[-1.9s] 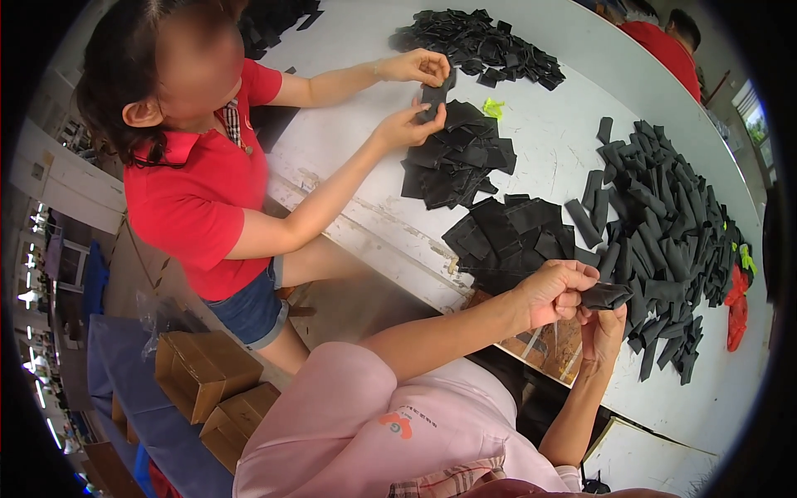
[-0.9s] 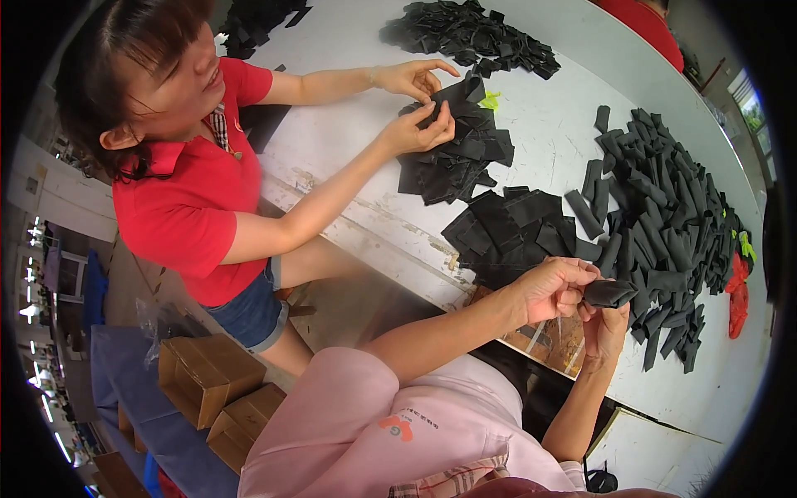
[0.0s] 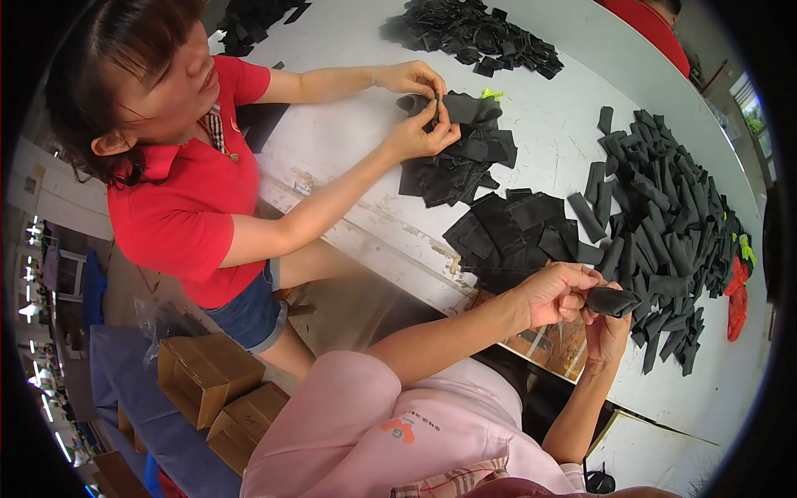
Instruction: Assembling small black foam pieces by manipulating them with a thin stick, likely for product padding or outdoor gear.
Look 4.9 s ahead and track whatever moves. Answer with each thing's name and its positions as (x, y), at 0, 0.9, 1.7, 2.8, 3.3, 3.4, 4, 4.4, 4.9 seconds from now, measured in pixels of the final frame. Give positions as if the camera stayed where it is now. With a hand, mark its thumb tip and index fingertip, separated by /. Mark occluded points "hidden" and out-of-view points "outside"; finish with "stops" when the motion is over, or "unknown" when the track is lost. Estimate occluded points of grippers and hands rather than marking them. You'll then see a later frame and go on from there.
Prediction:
black fabric sleeve: (611, 301) (613, 302) (610, 302) (596, 316) (597, 315) (598, 314) (600, 318) (602, 316) (606, 313)
dark gray fabric strip: (453, 108) (453, 108) (453, 108) (453, 108) (478, 116) (472, 117) (468, 122) (461, 124) (453, 121)
left hand: (593, 278)/(596, 279) (595, 277)/(598, 276) (589, 279)/(597, 278) (479, 142)/(471, 138) (461, 129)/(456, 125) (452, 130)/(448, 122) (467, 133)/(464, 128) (462, 138)/(460, 134) (560, 217)/(564, 210)
right hand: (607, 302)/(605, 296) (612, 300)/(606, 297) (603, 299)/(600, 287) (601, 296)/(589, 307) stops

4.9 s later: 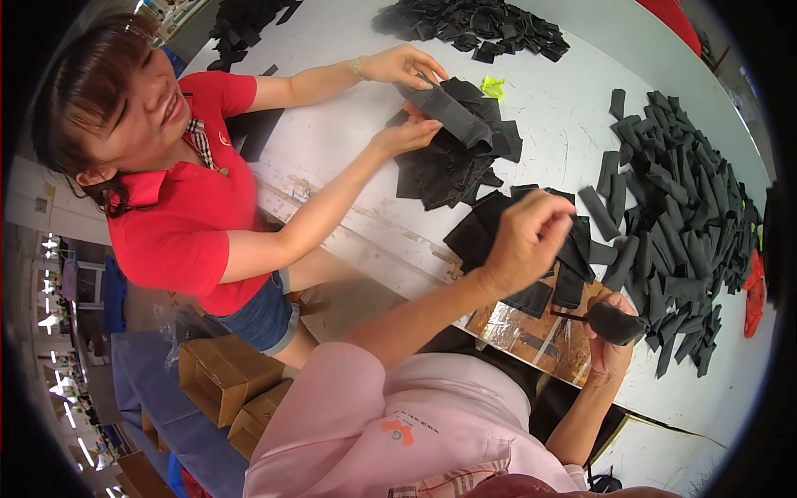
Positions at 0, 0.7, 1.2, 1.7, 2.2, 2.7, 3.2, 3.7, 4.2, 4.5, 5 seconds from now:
black fabric sleeve: (615, 324) (619, 319) (613, 322) (612, 339) (611, 335) (612, 334) (611, 334) (593, 325) (611, 317) (597, 297) (610, 312)
left hand: (566, 221)/(570, 212) (605, 294)/(615, 284) (439, 118)/(426, 97) (436, 114)/(424, 97) (420, 89)/(416, 84) (420, 89)/(419, 87) (417, 90)/(417, 82) (475, 162)/(474, 151) (607, 329)/(623, 308) (604, 296)/(612, 290) (621, 328)/(628, 320)
right hand: (613, 304)/(604, 314) (619, 302)/(608, 304) (613, 300)/(604, 309) (608, 313)/(605, 323) (609, 309)/(602, 320) (613, 309)/(603, 319) (613, 308)/(603, 319) (604, 304)/(593, 307) (588, 339)/(609, 322) (583, 328)/(592, 322) (588, 319)/(592, 322)

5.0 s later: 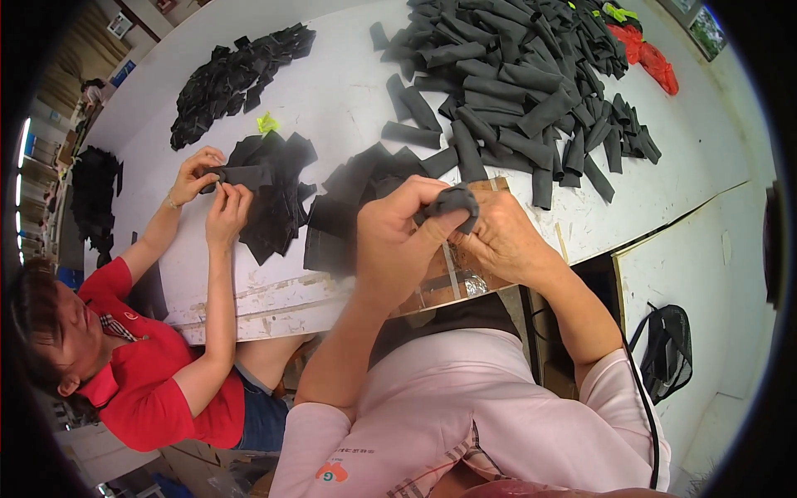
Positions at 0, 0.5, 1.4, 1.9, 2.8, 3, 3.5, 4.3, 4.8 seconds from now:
black fabric sleeve: (453, 208) (450, 211) (416, 207) (442, 212) (540, 85) (497, 90) (500, 98) (500, 98) hidden
left hand: (459, 214)/(461, 200) (457, 215)/(455, 213) (367, 201)/(383, 191) (419, 198)/(416, 193) (329, 259)/(334, 258) (316, 268)/(316, 269) stops
right hand: (436, 233)/(453, 229) (437, 233)/(449, 235) (431, 232)/(454, 228) (443, 236)/(463, 229) (501, 126)/(497, 161) (482, 113)/(502, 162) (510, 164)/(511, 160) (503, 203)/(510, 199) (499, 205)/(504, 199)

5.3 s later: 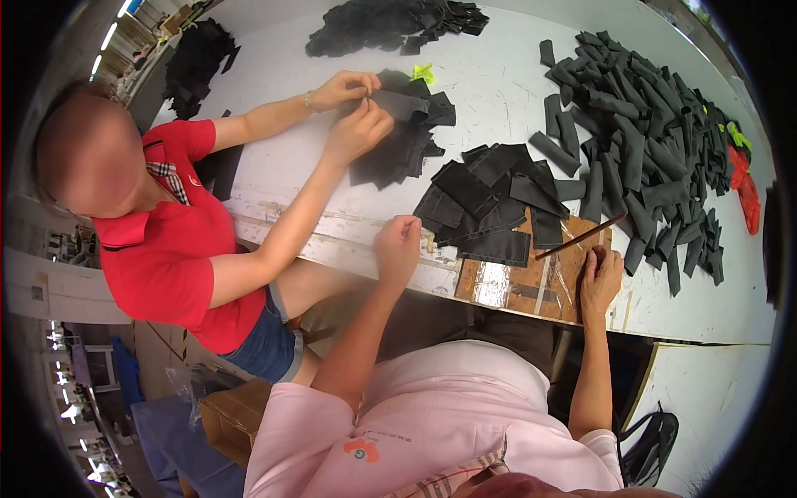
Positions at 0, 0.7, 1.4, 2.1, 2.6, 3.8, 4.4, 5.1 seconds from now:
dark gray fabric strip: (396, 106) (396, 106) (396, 106) (396, 106) hidden (395, 118) (382, 122) (305, 105)
left hand: (416, 223)/(414, 223) (411, 221)/(411, 225) (412, 223)/(410, 227) (414, 224)/(413, 227) (375, 157)/(369, 153) (395, 134)/(390, 128) (393, 140)/(389, 134) (307, 126)/(296, 125)
right hand: (595, 254)/(600, 250) (593, 254)/(598, 250) (595, 256)/(597, 253) (596, 257)/(598, 252) (598, 257)/(601, 257) (463, 93)/(451, 132) (459, 93)/(435, 122) (489, 283)/(488, 294)

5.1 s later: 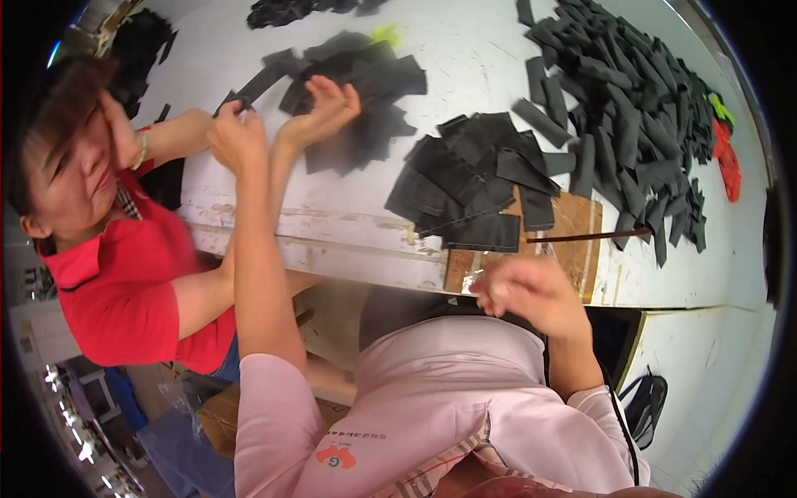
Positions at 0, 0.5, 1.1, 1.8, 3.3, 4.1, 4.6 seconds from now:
black fabric sleeve: hidden (467, 137) (478, 132) (525, 262) (527, 270) (560, 301) (621, 232)
dark gray fabric strip: (253, 87) (321, 82) stops
left hand: (259, 108)/(247, 108) (492, 154)/(480, 141) (454, 135)/(454, 123) (503, 255)/(502, 252) (516, 279)/(518, 261) (559, 285)/(557, 274) (596, 203)/(624, 201)
right hand: (496, 293)/(493, 303) (631, 493)/(617, 493) (546, 293)/(548, 283) (527, 273)/(537, 273) (542, 280)/(535, 290) (572, 281)/(569, 285) (642, 218)/(622, 238)

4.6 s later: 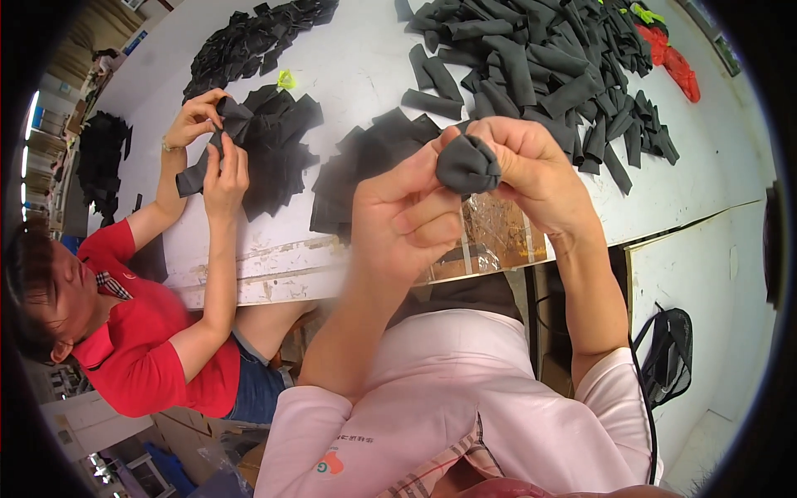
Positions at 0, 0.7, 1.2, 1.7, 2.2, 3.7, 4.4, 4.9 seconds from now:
black fabric sleeve: (467, 166) (454, 171) (478, 163) (464, 182) (457, 172) (465, 175) (467, 171) (443, 180)
left hand: (423, 152)/(452, 135) (430, 162)/(443, 142) (440, 171)/(451, 150) (444, 188)/(443, 159) (433, 177)/(425, 135) (477, 172)/(481, 167) (476, 160)/(477, 145) (422, 157)/(430, 141)
right hand: (479, 140)/(479, 171) (464, 156)/(470, 179) (471, 153)/(465, 168) (460, 165)/(462, 188) (457, 159)/(463, 185) (455, 199)/(473, 204) (451, 202)/(469, 206) (448, 200)/(471, 205)

